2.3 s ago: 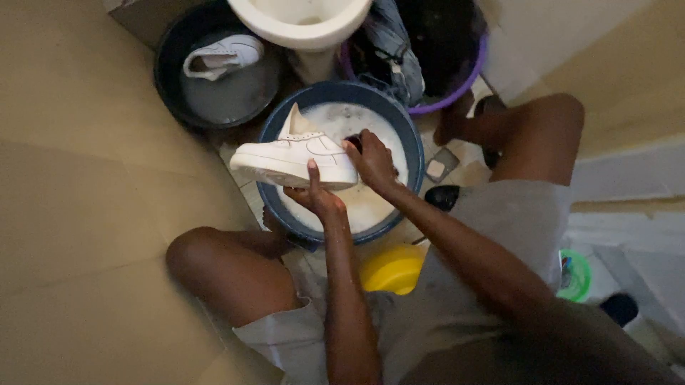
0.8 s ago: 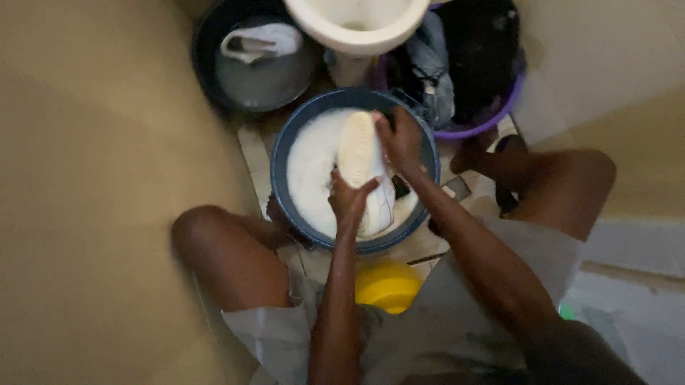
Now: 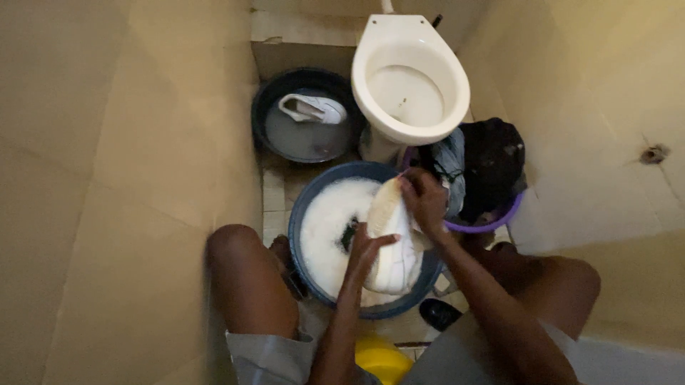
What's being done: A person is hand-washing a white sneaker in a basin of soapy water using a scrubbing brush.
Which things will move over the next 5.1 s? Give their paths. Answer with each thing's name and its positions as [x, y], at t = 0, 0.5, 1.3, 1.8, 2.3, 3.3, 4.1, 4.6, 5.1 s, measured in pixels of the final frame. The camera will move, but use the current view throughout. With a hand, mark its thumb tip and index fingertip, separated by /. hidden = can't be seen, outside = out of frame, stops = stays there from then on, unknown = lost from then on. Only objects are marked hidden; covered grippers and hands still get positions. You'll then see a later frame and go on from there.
white sneaker: [392, 235] [403, 241] [403, 214] [404, 200] [372, 232] [367, 231] [360, 235] [347, 233] [363, 244]
black scrubbing brush with red bristles: [408, 180] [435, 185] [443, 182] [444, 188] [416, 212] [364, 241] [383, 228] [383, 202] [385, 229]
left hand: [403, 234]/[375, 224] [402, 223]/[405, 231] [372, 223]/[374, 233] [360, 210]/[372, 211] [330, 205]/[381, 204] [342, 202]/[370, 207] [370, 239]/[357, 233] [366, 232]/[358, 228] [360, 243]/[346, 242]
right hand: [395, 184]/[398, 182] [422, 178]/[428, 186] [427, 189]/[439, 173] [433, 184]/[445, 176] [413, 198]/[415, 199] [361, 239]/[369, 229] [384, 216]/[384, 222] [385, 200]/[382, 198] [394, 234]/[396, 227]

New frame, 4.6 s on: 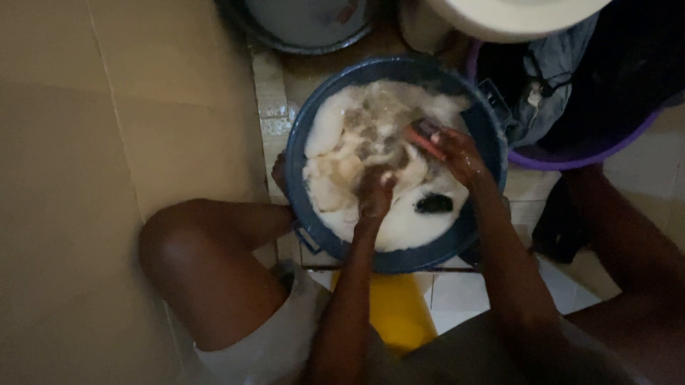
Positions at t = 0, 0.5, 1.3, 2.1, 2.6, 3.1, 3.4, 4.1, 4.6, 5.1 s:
white sneaker: [369, 171] [393, 172] [407, 188] [399, 185] stops
black scrubbing brush with red bristles: [426, 137] [420, 176] [413, 229] [356, 183] stops
orange scrubbing brush: hidden hidden hidden hidden [353, 147] [375, 117] [369, 142] [367, 151] [394, 194] [418, 222]
small pale soap bar: hidden hidden hidden hidden [533, 204] [431, 115] [429, 129] [417, 138] [405, 148] [455, 210]
left hand: [396, 173]/[386, 163] [387, 174]/[371, 167] [445, 194]/[441, 205] [371, 123]/[356, 106] [356, 147]/[354, 145] [381, 135]/[365, 115] [367, 130]/[365, 129] [361, 129]/[366, 136] [396, 150]/[402, 156] [430, 192]/[428, 199]
right hand: [429, 138]/[426, 127] [436, 161]/[440, 150] [508, 206]/[509, 214] [480, 213]/[494, 214] [525, 199]/[530, 202] [419, 121]/[422, 113] [410, 137]/[427, 123] [428, 108]/[424, 102] [394, 144]/[397, 131] [442, 191]/[441, 183]

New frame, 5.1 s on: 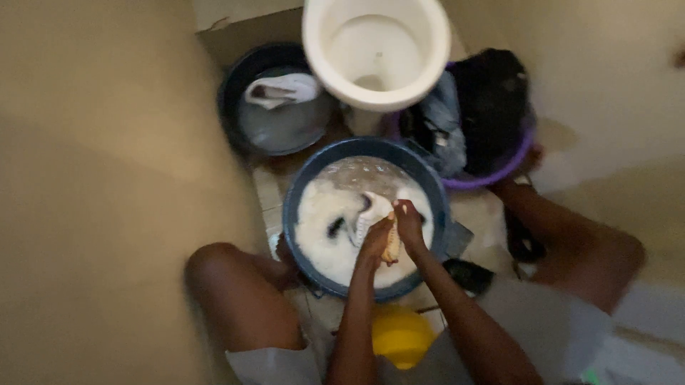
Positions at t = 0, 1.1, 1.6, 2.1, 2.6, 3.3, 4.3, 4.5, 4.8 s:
white sneaker: [370, 217] [370, 217] [370, 217] [370, 217] [362, 234] [349, 231] [369, 234] [377, 243] [383, 246]
orange scrubbing brush: [392, 242] [382, 268] [412, 242] [383, 225] [355, 214] [380, 244] [373, 182] [372, 178] [354, 219]
small pale soap bar: [402, 209] hidden hidden [450, 239] [450, 239] [450, 239] hidden hidden hidden
left hand: [391, 213]/[394, 222] [401, 238]/[403, 238] [414, 225]/[419, 240] [370, 215]/[381, 223] [370, 243]/[376, 246] [328, 224]/[347, 217] [371, 220]/[340, 196] [355, 200]/[354, 196] [362, 207]/[351, 207]
right hand: [393, 203]/[393, 200] [391, 233]/[387, 233] [467, 223]/[469, 221] [398, 218]/[401, 217] [370, 218]/[357, 203] [373, 261]/[384, 232] [357, 203]/[367, 194] [356, 184]/[363, 180] [367, 221]/[368, 209]

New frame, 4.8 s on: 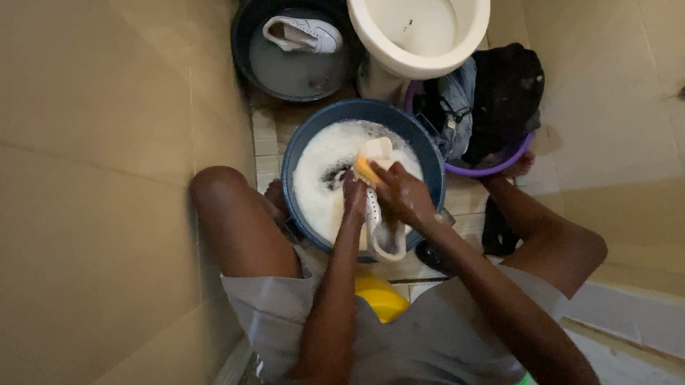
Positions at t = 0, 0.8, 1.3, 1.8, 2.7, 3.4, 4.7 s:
white sneaker: [382, 209] [379, 223] [378, 224] [386, 214] [376, 206] [387, 161] [377, 145]
orange scrubbing brush: [368, 172] [370, 174] [369, 183] [387, 160] [422, 178] [427, 172] [402, 170]
left hand: [372, 166]/[358, 166] [379, 184]/[361, 174] [377, 179]/[355, 174] [378, 165]/[367, 168] [370, 164]/[353, 162] [396, 169]/[370, 143] [359, 161]/[360, 162]
right hand: [381, 176]/[383, 167] [380, 187]/[373, 164] [384, 189]/[382, 171] [399, 177]/[395, 155] [412, 188]/[419, 174] [405, 192]/[413, 178] [378, 188]/[386, 176]

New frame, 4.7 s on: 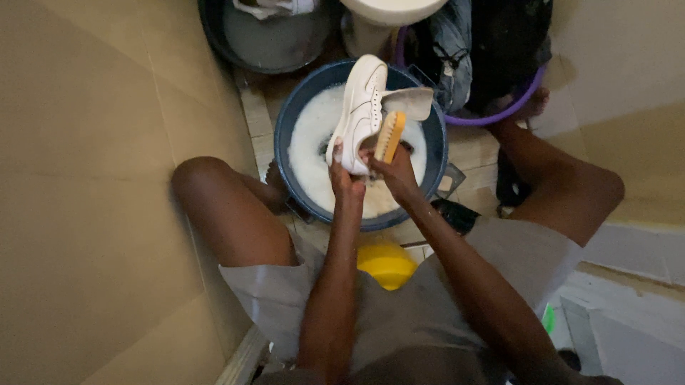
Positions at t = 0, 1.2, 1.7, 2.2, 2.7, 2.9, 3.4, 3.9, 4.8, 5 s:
white sneaker: [364, 112] [363, 123] [372, 144] [380, 152] [375, 151] [385, 141] [382, 146] [380, 146] [373, 137] [372, 151]
orange scrubbing brush: [391, 137] [375, 160] [374, 177] [382, 178] [367, 184] [375, 165] [377, 180] [380, 172] [387, 153] [393, 157]
left hand: [343, 134]/[346, 134] [341, 140]/[329, 150] [351, 147]/[345, 156] [368, 170]/[357, 166] [352, 154]/[346, 174] [375, 169]/[359, 156] [363, 158]/[354, 166] [368, 166]/[350, 171] [349, 147]/[349, 156] [348, 149]/[343, 163]
right hand: [367, 160]/[375, 146] [385, 182]/[370, 149] [378, 193]/[370, 165] [386, 194]/[395, 195] [374, 195]/[376, 187] [368, 175]/[371, 163] [374, 184]/[380, 181] [375, 173]/[377, 177] [382, 169]/[387, 168] [387, 178]/[389, 171]

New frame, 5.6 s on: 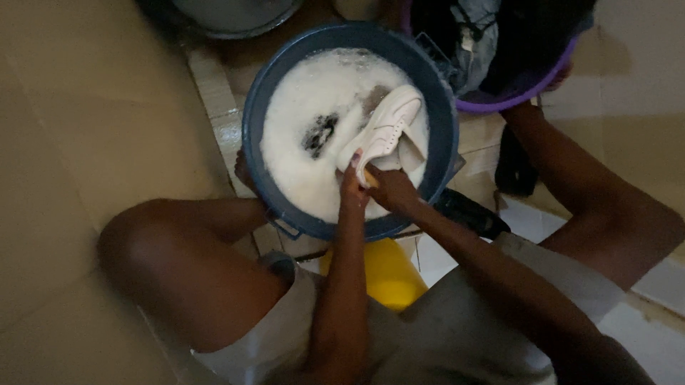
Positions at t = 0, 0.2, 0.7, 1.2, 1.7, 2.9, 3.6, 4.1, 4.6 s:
white sneaker: [385, 130] [394, 140] [402, 123] [407, 138] [365, 121] [339, 110] [356, 110] [355, 106] [353, 113]
orange scrubbing brush: [370, 178] [367, 191] [363, 188] [381, 182] [372, 165] [325, 161] [354, 157] [361, 150] [361, 158]
left hand: [354, 149]/[345, 152] [360, 160]/[356, 155] [361, 125]/[373, 142] [372, 140]/[348, 139] [337, 132]/[322, 141] [322, 140]/[334, 136] [330, 127]/[318, 150] [333, 125]/[322, 144] [331, 130]/[323, 151]
right hand: [368, 194]/[364, 171] [368, 199]/[363, 181] [367, 202]/[365, 175] [376, 204]/[373, 178] [383, 188]/[378, 153] [344, 173]/[338, 151] [358, 164]/[362, 150] [372, 165]/[374, 149] [358, 168]/[364, 156]

